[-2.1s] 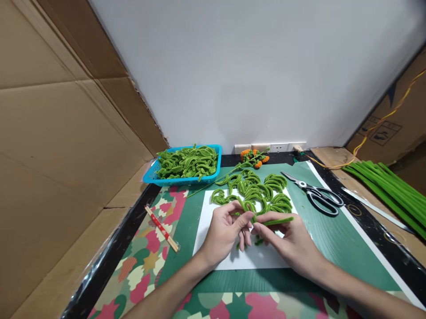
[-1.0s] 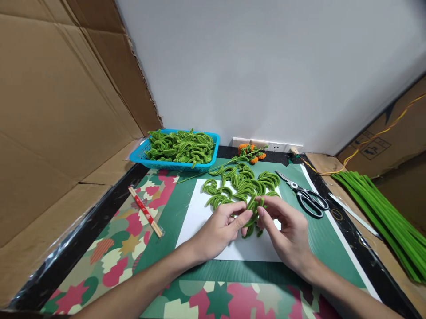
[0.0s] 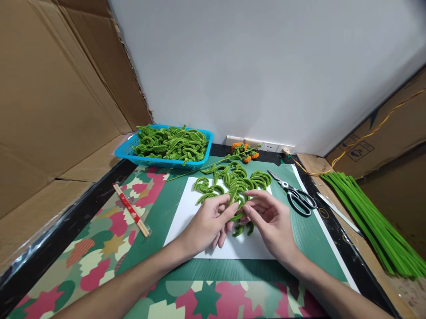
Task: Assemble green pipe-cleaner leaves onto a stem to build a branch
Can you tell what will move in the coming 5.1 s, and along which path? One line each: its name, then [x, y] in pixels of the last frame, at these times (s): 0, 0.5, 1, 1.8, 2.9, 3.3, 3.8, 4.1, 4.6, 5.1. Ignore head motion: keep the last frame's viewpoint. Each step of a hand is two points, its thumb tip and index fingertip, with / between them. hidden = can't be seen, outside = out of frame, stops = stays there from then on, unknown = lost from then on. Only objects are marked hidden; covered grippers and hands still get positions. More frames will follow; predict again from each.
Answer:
curved green pipe-cleaner leaf: [238, 206] [236, 203] [234, 207] [239, 217] [240, 217] [240, 218] [238, 217] [238, 213] [237, 207] [234, 209]
left hand: [242, 204]/[233, 216] [244, 208]/[237, 215] [248, 215]/[243, 221] [247, 213]/[241, 226] [253, 223]/[246, 229] [251, 223]/[242, 233] [252, 226]/[244, 234] [253, 223]/[246, 227] [245, 206]/[239, 210] [246, 208]/[239, 210]
right hand: [245, 207]/[244, 195] [245, 207]/[244, 200] [244, 208]/[238, 209] [249, 211]/[241, 218] [248, 210]/[247, 216] [248, 212]/[249, 217] [246, 212]/[245, 216] [259, 207]/[241, 198] [250, 209]/[245, 208] [249, 210]/[248, 220]

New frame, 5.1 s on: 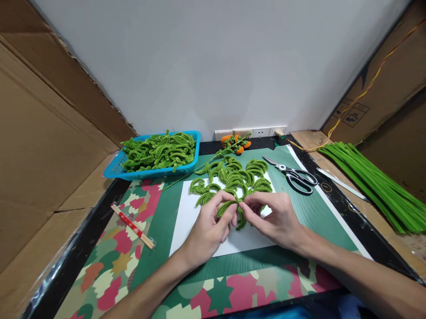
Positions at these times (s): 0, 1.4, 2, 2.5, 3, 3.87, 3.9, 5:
curved green pipe-cleaner leaf: [229, 206] [221, 207] [235, 212] [236, 214] [228, 216] [222, 216] [222, 217] [228, 219]
left hand: [240, 203]/[235, 206] [236, 202]/[233, 207] [240, 207]/[235, 218] [241, 211]/[234, 220] [242, 216]/[237, 218] [239, 213]/[237, 218] [239, 214]/[238, 218] [245, 216]/[238, 219]
right hand: [243, 205]/[244, 215] [246, 203]/[231, 198] [245, 210]/[237, 204] [246, 217]/[239, 211] [244, 217]/[237, 212] [236, 210]/[247, 221] [236, 210]/[247, 220] [249, 216]/[246, 224]

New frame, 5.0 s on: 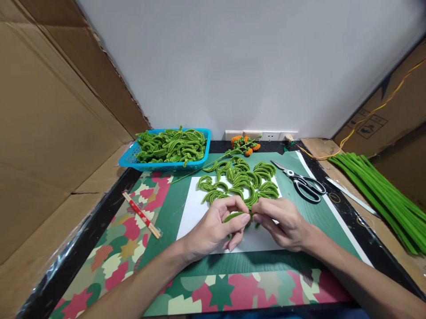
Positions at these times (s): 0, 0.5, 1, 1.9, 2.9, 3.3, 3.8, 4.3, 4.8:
curved green pipe-cleaner leaf: [236, 216] [234, 215] [233, 216] [232, 222] [243, 211] [241, 205] [234, 213] [241, 200] [248, 204]
left hand: [254, 216]/[245, 218] [245, 215]/[245, 216] [252, 215]/[244, 220] [243, 216]/[245, 223] [236, 213]/[244, 221] [245, 203]/[240, 214] [242, 211]/[243, 218] [241, 204]/[243, 204] [255, 213]/[251, 226]
right hand: [257, 216]/[253, 224] [249, 209]/[251, 218] [251, 216]/[253, 226] [244, 212]/[250, 223] [244, 205]/[252, 217] [254, 206]/[246, 212] [248, 212]/[252, 224] [254, 197]/[256, 208] [250, 197]/[248, 207]

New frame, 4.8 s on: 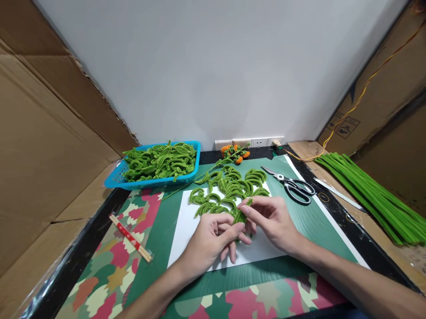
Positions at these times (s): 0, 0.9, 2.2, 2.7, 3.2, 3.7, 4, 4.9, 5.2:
curved green pipe-cleaner leaf: [241, 215] [242, 216] [244, 215] [244, 217] [245, 221] [243, 217] [240, 218] [221, 237] [221, 237]
left hand: [248, 224]/[245, 237] [249, 226]/[243, 247] [235, 216]/[236, 238] [248, 225]/[240, 239] [247, 228]/[238, 241] [246, 225]/[234, 238] [240, 221]/[231, 235] [210, 246]/[207, 258] [212, 244]/[209, 253]
right hand: [242, 208]/[241, 218] [249, 212]/[236, 200] [247, 211]/[239, 204] [244, 216]/[236, 210] [244, 220]/[233, 218] [243, 212]/[238, 212] [242, 209]/[241, 209] [244, 223]/[245, 229] [230, 252]/[231, 256]

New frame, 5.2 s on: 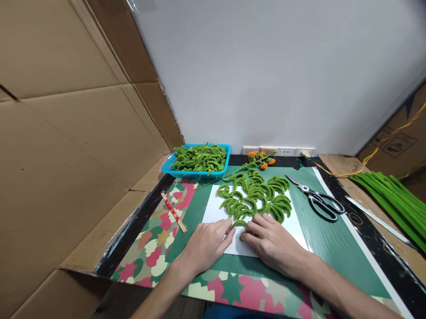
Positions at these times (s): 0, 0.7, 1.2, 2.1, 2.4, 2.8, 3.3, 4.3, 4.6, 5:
curved green pipe-cleaner leaf: [240, 222] [240, 222] [240, 222] [240, 226] [239, 225] [239, 225] [239, 225] [248, 213] [256, 205] [239, 216]
left hand: [232, 229]/[228, 236] [233, 233]/[232, 228] [237, 244]/[241, 240] [235, 233]/[233, 235] [237, 233]/[240, 233] [238, 239]/[239, 243] [234, 234]/[232, 241] [242, 207]/[241, 209] [250, 207]/[251, 206] [232, 217]/[235, 215]
right hand: [246, 238]/[247, 242] [244, 238]/[250, 246] [247, 235]/[245, 239] [246, 228]/[243, 227] [245, 232]/[245, 236] [247, 233]/[245, 236] [248, 232]/[249, 237] [252, 219]/[250, 221] [256, 211]/[258, 228] [298, 187]/[300, 195]

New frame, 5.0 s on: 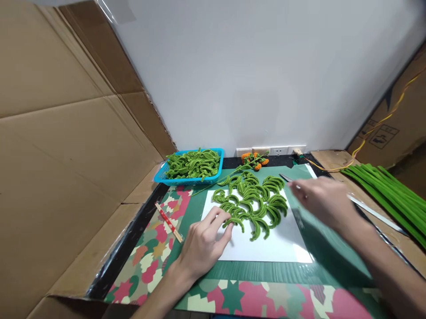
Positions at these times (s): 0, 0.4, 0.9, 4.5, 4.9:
curved green pipe-cleaner leaf: [234, 222] [222, 218] stops
left hand: [229, 222]/[231, 221] [218, 225]/[221, 226] [217, 216]/[215, 214] [199, 128]/[205, 128] [188, 152]/[191, 153]
right hand: [291, 186]/[295, 194] [335, 163]/[340, 161] [313, 175]/[307, 173] [361, 177]/[364, 179] [360, 180]/[363, 186]

